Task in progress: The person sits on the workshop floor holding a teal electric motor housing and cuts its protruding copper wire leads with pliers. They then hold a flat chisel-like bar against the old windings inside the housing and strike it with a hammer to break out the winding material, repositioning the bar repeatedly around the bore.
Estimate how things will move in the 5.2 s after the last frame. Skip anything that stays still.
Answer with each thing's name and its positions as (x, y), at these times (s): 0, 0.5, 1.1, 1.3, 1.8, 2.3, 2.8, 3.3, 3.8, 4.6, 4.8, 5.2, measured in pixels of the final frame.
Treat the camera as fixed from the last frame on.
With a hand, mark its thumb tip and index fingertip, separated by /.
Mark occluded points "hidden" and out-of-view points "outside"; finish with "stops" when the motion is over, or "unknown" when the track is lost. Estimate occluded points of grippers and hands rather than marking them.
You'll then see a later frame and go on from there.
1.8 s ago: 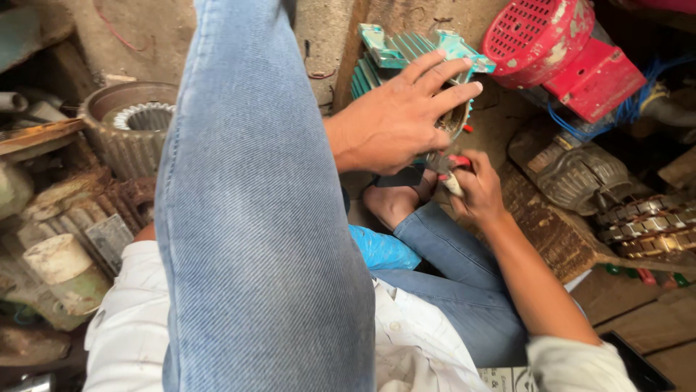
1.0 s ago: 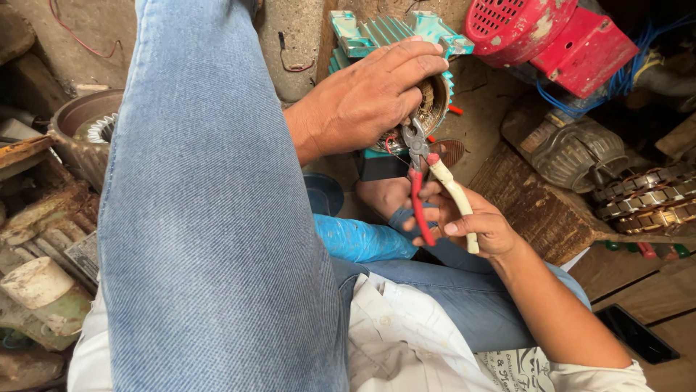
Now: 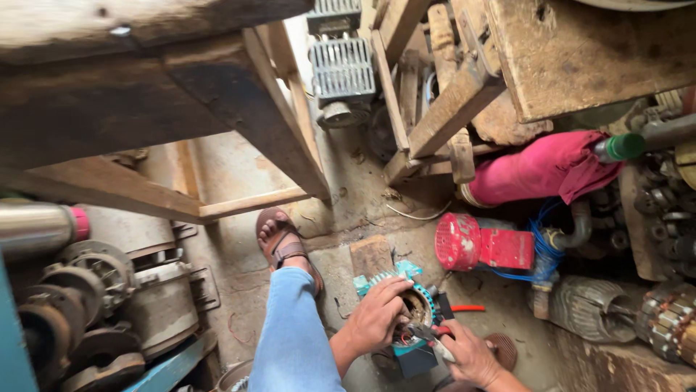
teal electric motor housing: (405, 307) (405, 306) (401, 302) (400, 299) (408, 301) (407, 301) (394, 294) (393, 295) (411, 299) stops
pliers with red and cream handles: (435, 340) outside (452, 377) (451, 380) (438, 370) (468, 358) (476, 352) (478, 377) (436, 357) (465, 362) (465, 364) (457, 339)
left hand: (403, 321)/(400, 312) (398, 328)/(402, 320) (391, 305)/(390, 297) (389, 296)/(378, 265) (399, 295)/(396, 275) (408, 295)/(402, 284) (412, 332)/(415, 316) (418, 318)/(416, 315) (395, 281)/(390, 254) (400, 280)/(397, 264) (400, 280)/(397, 264) (401, 289)/(403, 274)
right hand: (444, 354)/(434, 336) outside outside outside outside (476, 375)/(461, 348) (469, 349)/(462, 329) outside outside/(428, 364) outside/(476, 374) (480, 387)/(462, 360) (446, 339)/(442, 330)

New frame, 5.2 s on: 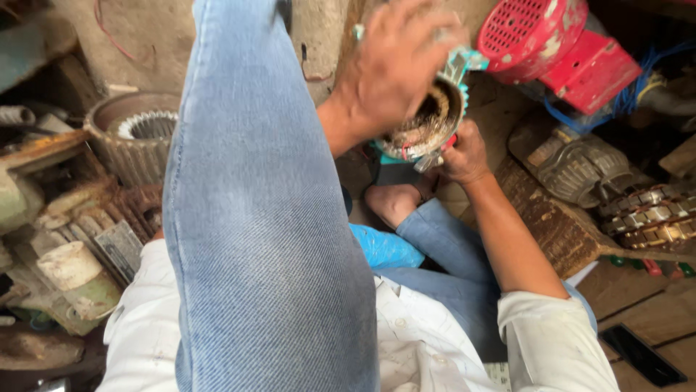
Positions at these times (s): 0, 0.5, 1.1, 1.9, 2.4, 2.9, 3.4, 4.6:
teal electric motor housing: (435, 98) (420, 80) (416, 81) (419, 83) (428, 83) (428, 96) (428, 96) (411, 83)
pliers with red and cream handles: (440, 150) (431, 191) (437, 192) (420, 179) (431, 176) (483, 171) (481, 157) (460, 114)
left hand: (438, 74)/(461, 50) (417, 139)/(419, 127) (418, 132)/(418, 125) (412, 151)/(408, 139) (435, 150)/(432, 142) (424, 85)/(418, 31) (401, 194)/(407, 141) (298, 24)/(318, 23)
right hand: (426, 145)/(430, 135) (441, 238)/(429, 195) (471, 250)/(424, 204) (426, 199)/(424, 174) (439, 200)/(435, 176) (456, 226)/(469, 174) (457, 213)/(466, 158) (383, 183)/(420, 128)

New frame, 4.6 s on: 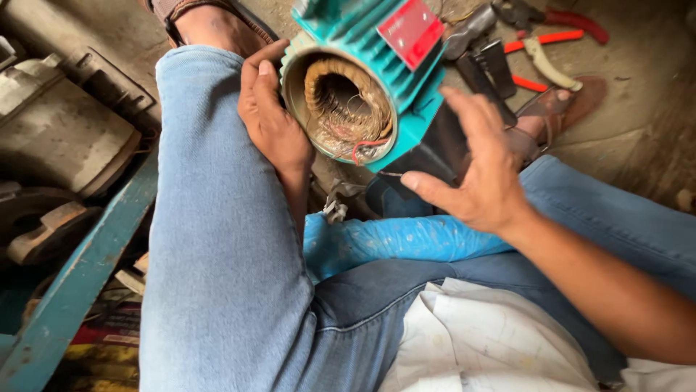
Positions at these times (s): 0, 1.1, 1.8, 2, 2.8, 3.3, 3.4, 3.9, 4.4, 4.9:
teal electric motor housing: (364, 82) (381, 105) (442, 95) (428, 101) (414, 91) (401, 90) (402, 93) (370, 103) (370, 102) (390, 97)
pliers with red and cream handles: (544, 33) (544, 33) (544, 33) (544, 33) (544, 33) (544, 33) (544, 33) (580, 1) (557, 0) (557, 0)
orange-handled cutting pliers: (522, 54) (522, 54) (522, 54) (522, 54) (522, 54) (522, 54) (522, 54) (522, 54) (506, 65) (608, 121)
left hand: (262, 64)/(286, 44) (325, 104)/(312, 74) (399, 126)/(381, 99) (385, 127)/(361, 102) (381, 55)/(366, 28) (428, 177)/(326, 108) (427, 172)/(326, 114) (381, 185)/(293, 122) (381, 186)/(296, 117) (414, 169)/(329, 114)
right hand: (412, 184)/(446, 98) (418, 199)/(451, 118) (450, 192)/(449, 164) (441, 195)/(444, 171) (393, 194)/(400, 145) (471, 135)/(474, 111) (518, 79)/(539, 39) (615, 20)/outside (520, 85)/(535, 59) (637, 151)/(630, 139)

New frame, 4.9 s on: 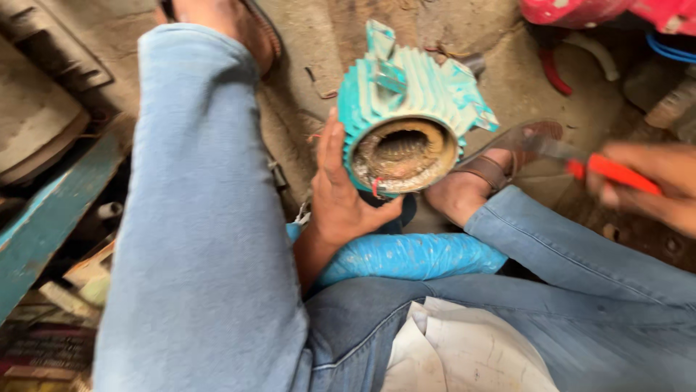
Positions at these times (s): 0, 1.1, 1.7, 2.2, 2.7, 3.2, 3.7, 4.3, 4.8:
teal electric motor housing: (405, 118) (400, 118) (401, 120) (403, 125) (403, 123) (407, 126) (401, 118) (403, 114) (385, 116)
orange-handled cutting pliers: (593, 166) (432, 157) (426, 153) (425, 163) (428, 166) (425, 173) (429, 157) (613, 142) (506, 72)
left hand: (402, 190)/(332, 125) (404, 195)/(339, 138) (403, 198)/(338, 141) (402, 199)/(343, 151) (401, 200)/(339, 150) (402, 199)/(347, 148) (403, 193)/(340, 132) (403, 188)/(327, 121) (393, 194)/(302, 135)
right hand: (587, 191)/(581, 180) (446, 185)/(473, 175) (443, 186)/(475, 173) (443, 191)/(480, 187) (465, 197)/(495, 194) (483, 207)/(492, 184) (461, 188)/(502, 161) (595, 172)/(587, 163) (468, 97)/(457, 56)

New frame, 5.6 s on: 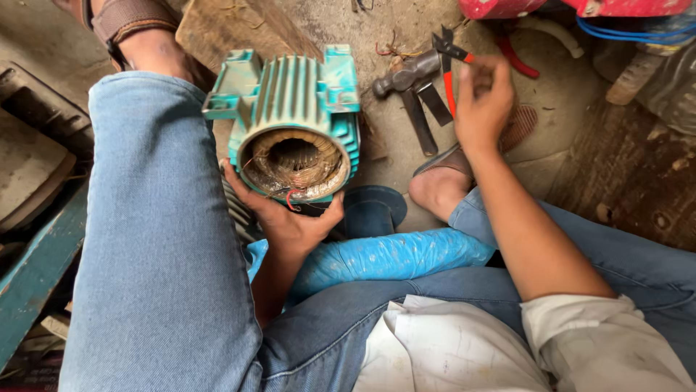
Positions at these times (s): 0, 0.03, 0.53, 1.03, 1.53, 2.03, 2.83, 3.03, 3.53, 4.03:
teal electric motor housing: (291, 125) (296, 126) (304, 116) (297, 121) (300, 118) (302, 117) (298, 100) (290, 89) (297, 97) (291, 94)
flat steel chisel bar: (435, 103) (435, 103) (435, 96) (413, 134) (321, 152) (316, 158) (323, 133) (328, 128) (330, 139) (330, 123)
left hand: (341, 198)/(227, 163) (341, 198)/(228, 161) (354, 237)/(256, 200) (308, 191)/(227, 144) (337, 188)/(243, 145) (336, 184)/(248, 144) (320, 140)/(300, 125) (316, 119)/(295, 105) (319, 126)/(299, 114) (322, 110)/(298, 105)
right hand: (456, 69)/(463, 65) (452, 79)/(460, 76) (432, 99)/(443, 74) (450, 138)/(488, 112) (354, 154)/(378, 146) (347, 162)/(367, 156) (339, 131)/(354, 127) (330, 106)/(344, 95) (306, 101)/(324, 71) (315, 100)/(332, 74)

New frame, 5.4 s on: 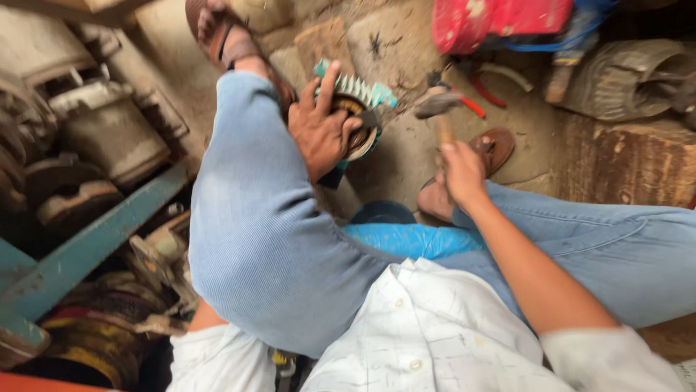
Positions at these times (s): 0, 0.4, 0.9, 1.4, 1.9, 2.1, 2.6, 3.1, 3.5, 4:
teal electric motor housing: (350, 114) (360, 119) (363, 125) (349, 112) (343, 113) (339, 110) (334, 114) (328, 119) (335, 104) (339, 113)
flat steel chisel bar: (368, 120) (373, 119) (371, 121) (363, 118) (356, 135) (356, 143) (346, 150) (349, 150) hidden hidden
ball-peen hammer with wooden handle: (442, 120) (447, 123) (539, 124) (430, 106) (392, 101) (401, 111) (382, 123) (376, 123) (368, 99) (366, 72)
left hand: (370, 116)/(349, 115) (371, 117)/(351, 116) (364, 124)/(346, 121) (357, 119)/(341, 121) (368, 153)/(331, 123) (366, 165)/(306, 117) (364, 169)/(308, 122) (354, 159)/(333, 138) (351, 122)/(341, 114) (369, 103)/(358, 96)
right hand: (438, 134)/(433, 139) (453, 151)/(436, 164) (502, 142)/(469, 149) (423, 136)/(417, 139) (375, 130)/(386, 122) (380, 144)/(393, 137) (366, 155)/(380, 146) (362, 156)/(376, 148) (357, 125)/(367, 120) (353, 102)/(372, 97)

